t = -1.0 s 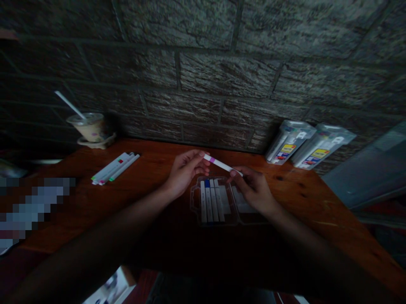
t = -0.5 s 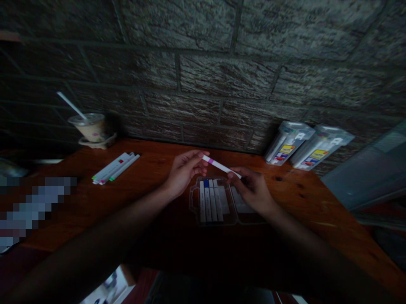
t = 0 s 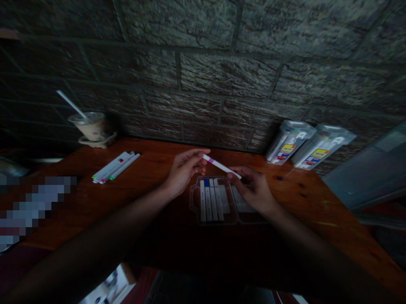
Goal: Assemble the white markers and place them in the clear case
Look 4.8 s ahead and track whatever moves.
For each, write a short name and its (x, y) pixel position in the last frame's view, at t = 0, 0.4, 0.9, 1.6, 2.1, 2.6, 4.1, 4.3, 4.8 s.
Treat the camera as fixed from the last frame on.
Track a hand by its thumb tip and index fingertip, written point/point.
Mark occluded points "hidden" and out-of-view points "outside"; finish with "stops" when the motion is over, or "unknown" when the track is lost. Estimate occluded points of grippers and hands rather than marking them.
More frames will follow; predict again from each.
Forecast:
left hand: (205, 154)/(211, 152) (203, 155)/(210, 151) (203, 156)/(209, 151) (205, 154)/(209, 155) (203, 156)/(209, 156) (203, 157)/(208, 156) (203, 156)/(207, 156) (203, 156)/(208, 157) (210, 161)/(217, 157)
right hand: (228, 177)/(224, 171) (230, 174)/(225, 172) (229, 175)/(225, 171) (228, 175)/(225, 170) (228, 176)/(224, 170) (227, 177)/(224, 171) (228, 177)/(225, 171) (228, 177)/(224, 172) (240, 164)/(240, 161)

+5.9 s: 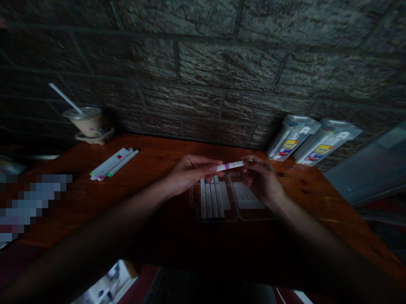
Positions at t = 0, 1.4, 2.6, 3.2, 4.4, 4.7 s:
left hand: (220, 169)/(223, 163) (220, 170)/(221, 163) (214, 158)/(216, 160) (218, 166)/(216, 162) (218, 164)/(213, 168) (220, 170)/(217, 166)

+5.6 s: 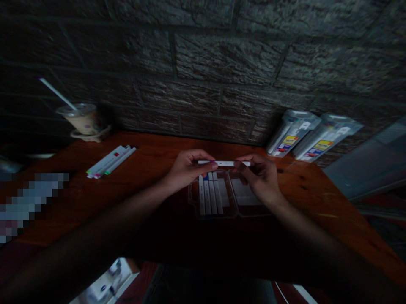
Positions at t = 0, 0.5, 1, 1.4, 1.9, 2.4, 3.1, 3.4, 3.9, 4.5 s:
white marker with a pink band: (225, 163) (224, 170) (224, 173) (224, 174) (221, 168) (216, 164) (214, 163) (214, 160) (222, 156) (228, 155)
left hand: (218, 167)/(215, 164) (220, 170)/(218, 168) (224, 173)/(224, 175) (224, 175)/(227, 174) (221, 168)/(219, 167) (215, 161)/(212, 163) (207, 156)/(206, 158) (209, 155)/(206, 158) (206, 149)/(213, 150) (206, 152)/(217, 147)
right hand: (233, 164)/(235, 163) (226, 171)/(227, 170) (222, 177)/(225, 176) (221, 176)/(226, 176) (224, 174)/(225, 171) (229, 168)/(228, 168) (233, 169)/(225, 162) (230, 166)/(225, 160) (239, 156)/(237, 160) (241, 155)/(241, 158)

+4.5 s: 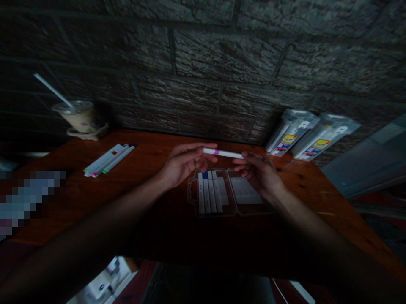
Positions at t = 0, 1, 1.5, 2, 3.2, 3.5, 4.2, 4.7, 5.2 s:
white marker with a pink band: (227, 154) (225, 156) (224, 164) (226, 170) (218, 158) (218, 157) (230, 154) (234, 155) (230, 156)
left hand: (206, 151)/(217, 146) (213, 154)/(215, 152) (218, 164)/(219, 162) (223, 173)/(221, 171) (210, 156)/(211, 157) (209, 155)/(210, 155) (210, 152)/(218, 149) (214, 156)/(221, 149) (212, 154)/(217, 152)
right hand: (240, 154)/(240, 156) (238, 157)/(238, 158) (227, 166)/(227, 167) (223, 173)/(226, 173) (235, 160)/(232, 158) (237, 159)/(231, 156) (245, 151)/(245, 155) (246, 151)/(247, 156) (248, 151)/(249, 156)

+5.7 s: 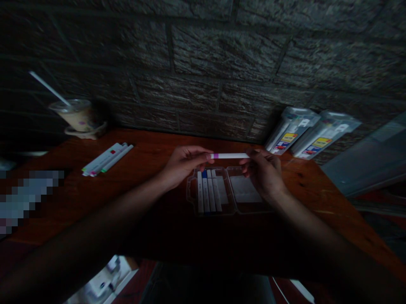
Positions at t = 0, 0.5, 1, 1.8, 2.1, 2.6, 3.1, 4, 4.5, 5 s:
white marker with a pink band: (229, 155) (226, 157) (225, 169) (223, 170) (223, 169) (223, 170) (222, 166) (216, 158) (217, 158) (224, 154)
left hand: (213, 156)/(215, 154) (214, 159)/(214, 156) (221, 169)/(220, 168) (221, 171)/(219, 169) (221, 170)/(222, 168) (222, 172)/(222, 170) (220, 166)/(220, 165) (209, 158)/(209, 155) (211, 157)/(210, 155) (210, 153)/(214, 150)
right hand: (247, 150)/(248, 156) (242, 153)/(242, 157) (223, 172)/(222, 169) (222, 174)/(221, 170) (222, 173)/(222, 168) (222, 173)/(223, 169) (225, 168)/(225, 165) (233, 161)/(228, 157) (236, 158)/(230, 160) (242, 151)/(242, 157)

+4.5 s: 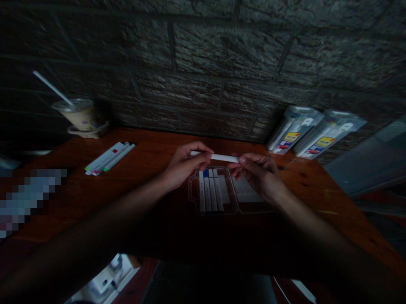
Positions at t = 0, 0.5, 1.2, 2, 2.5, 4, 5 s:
white marker with a pink band: (219, 157) (226, 153) (231, 154) (230, 158) (228, 164) (226, 165) (221, 159)
left hand: (213, 156)/(212, 154) (212, 153)/(216, 150) (208, 152)/(220, 147) (212, 153)/(218, 151) (218, 163)/(220, 159) (220, 166)/(220, 164) (213, 157)/(211, 164)
right hand: (238, 158)/(232, 159) (244, 150)/(244, 156) (245, 151)/(245, 153) (239, 155)/(238, 158) (229, 165)/(232, 165) (226, 167)/(228, 165) (236, 158)/(231, 159)

